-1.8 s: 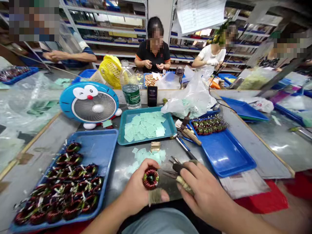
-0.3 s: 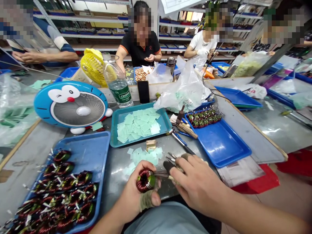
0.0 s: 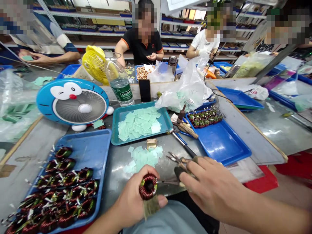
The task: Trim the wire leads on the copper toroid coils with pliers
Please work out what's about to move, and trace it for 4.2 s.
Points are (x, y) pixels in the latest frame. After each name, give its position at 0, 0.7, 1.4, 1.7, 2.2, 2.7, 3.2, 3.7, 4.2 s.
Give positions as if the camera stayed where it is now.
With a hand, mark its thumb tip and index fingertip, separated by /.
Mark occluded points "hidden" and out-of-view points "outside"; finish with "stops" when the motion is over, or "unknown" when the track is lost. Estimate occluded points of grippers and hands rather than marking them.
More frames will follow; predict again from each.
copper toroid coil: (148, 187) (160, 194) (155, 200) (145, 179) (140, 173) (132, 174) (130, 190) (135, 197) (138, 195)
pliers with cream tape-wrapped handles: (181, 183) (193, 185) (193, 181) (193, 184) (196, 163) (193, 141) (194, 143) stops
cutters with brown and green handles: (177, 161) (177, 161) (177, 161) (177, 161) (177, 161) (177, 161) (179, 158) (179, 153) (179, 153)
slim hand tool with a pale tip: hidden hidden hidden hidden hidden hidden hidden (186, 127) (182, 179)
left hand: (167, 200)/(157, 182) (171, 210)/(165, 195) (171, 225)/(164, 196) (163, 198)/(153, 168) (159, 184)/(147, 164) (136, 188)/(139, 164) (141, 195)/(135, 180) (143, 202)/(140, 188) (145, 204)/(141, 185)
right hand: (188, 181)/(184, 183) (203, 189)/(201, 193) (197, 183)/(197, 185) (188, 189)/(188, 183) (192, 166)/(194, 160) (189, 144)/(191, 141) (182, 167)/(181, 163) (185, 130)/(186, 126) (199, 192)/(196, 179)

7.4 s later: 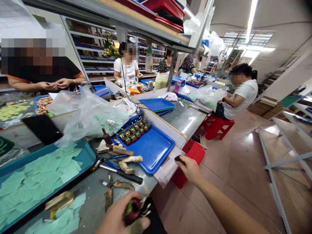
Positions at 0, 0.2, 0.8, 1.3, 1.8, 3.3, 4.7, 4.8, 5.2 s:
copper toroid coil: hidden (158, 187) (151, 169) (154, 189) (157, 197) (154, 187) (118, 216) (108, 222) outside
right hand: (174, 162)/(176, 165) (170, 160)/(172, 161) (177, 166)/(176, 168) (184, 167)/(183, 170) (165, 168)/(165, 169) (178, 164)/(177, 167) (144, 211)/(138, 206) (134, 220)/(122, 219) outside

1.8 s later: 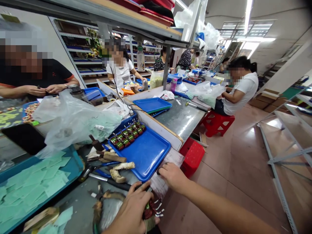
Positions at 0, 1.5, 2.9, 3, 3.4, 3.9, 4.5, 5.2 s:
copper toroid coil: (149, 209) (146, 198) outside outside outside outside outside outside
left hand: (156, 222)/(155, 206) (155, 210)/(151, 196) outside/(105, 223) outside/(92, 232) outside outside outside unknown
right hand: (159, 175)/(160, 175) (172, 171)/(172, 173) outside/(118, 232) outside outside outside outside outside

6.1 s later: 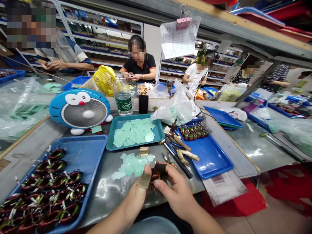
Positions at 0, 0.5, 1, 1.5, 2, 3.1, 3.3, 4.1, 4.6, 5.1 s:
copper toroid coil: (155, 177) (153, 179) (140, 177) (120, 181) (116, 183) hidden hidden (129, 190) (126, 196) (126, 198)
pliers with cream tape-wrapped handles: (184, 155) (184, 155) (184, 155) (184, 155) (184, 155) (182, 153) (180, 153) (177, 176) (160, 179) (159, 183)
cutters with brown and green handles: (169, 163) (169, 163) (169, 163) (168, 166) (167, 178) (168, 167) stops
left hand: (147, 167)/(162, 173) (139, 189)/(134, 163) (139, 185)/(145, 168) (132, 188)/(126, 171) (127, 198)/(125, 173) unknown
right hand: (156, 184)/(154, 169) (161, 177)/(148, 177) (163, 179)/(157, 184) (161, 171)/(165, 161) (170, 188)/(163, 182) (177, 162)/(179, 156) (180, 159)/(182, 151) (174, 191)/(165, 175) (167, 182)/(163, 183) (166, 188)/(165, 189)

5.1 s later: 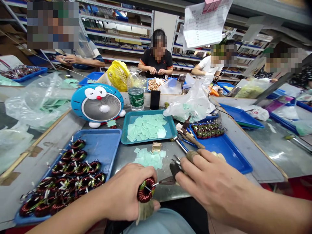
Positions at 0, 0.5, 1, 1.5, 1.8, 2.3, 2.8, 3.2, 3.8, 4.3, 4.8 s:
copper toroid coil: (146, 190) (148, 191) (140, 187) (144, 190) (146, 189) (144, 194) (147, 193) (144, 191) (110, 180) (143, 193) (139, 189)
pliers with cream tape-wrapped handles: (178, 179) (180, 181) (180, 197) (177, 191) (175, 188) (182, 193) (187, 192) (176, 185) (206, 178) (182, 187) (191, 185)
left hand: (158, 209)/(152, 190) (159, 207)/(154, 190) (161, 195)/(152, 181) (155, 213)/(151, 181) (155, 214)/(153, 180) (160, 208)/(153, 190) (161, 203)/(154, 190) (159, 210)/(153, 178) (133, 180)/(126, 169) (161, 213)/(157, 185) (160, 208)/(151, 184)
right hand: (187, 185)/(187, 185) (188, 188)/(189, 189) (186, 197)/(183, 198) (179, 191)/(179, 190) (177, 188)/(177, 188) (189, 194)/(187, 194) (196, 195)/(194, 197) (183, 187)/(181, 186) (208, 179)/(207, 183) (188, 190)/(185, 187) (189, 183)/(188, 184)

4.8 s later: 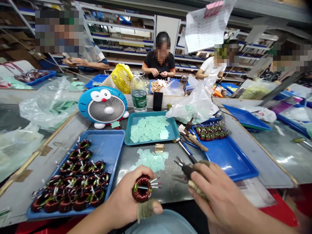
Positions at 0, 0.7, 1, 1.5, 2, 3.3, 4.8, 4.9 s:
copper toroid coil: (142, 189) (145, 183) (147, 184) (151, 197) (147, 188) (147, 184) (154, 193) (153, 194)
pliers with cream tape-wrapped handles: (193, 185) (191, 186) (178, 195) (192, 204) (181, 196) (187, 199) (186, 201) (186, 201)
left hand: (163, 207)/(153, 184) (167, 204)/(156, 177) (163, 219)/(157, 177) (170, 226)/(156, 194) (164, 219)/(152, 181) (166, 217)/(153, 182) outside/(161, 190) outside/(160, 191)
right hand: (191, 184)/(190, 185) (190, 188)/(188, 188) (178, 202)/(179, 200) (194, 203)/(192, 202) (183, 202)/(183, 200) (189, 201)/(188, 201) (187, 210)/(187, 206) (190, 211)/(190, 208)

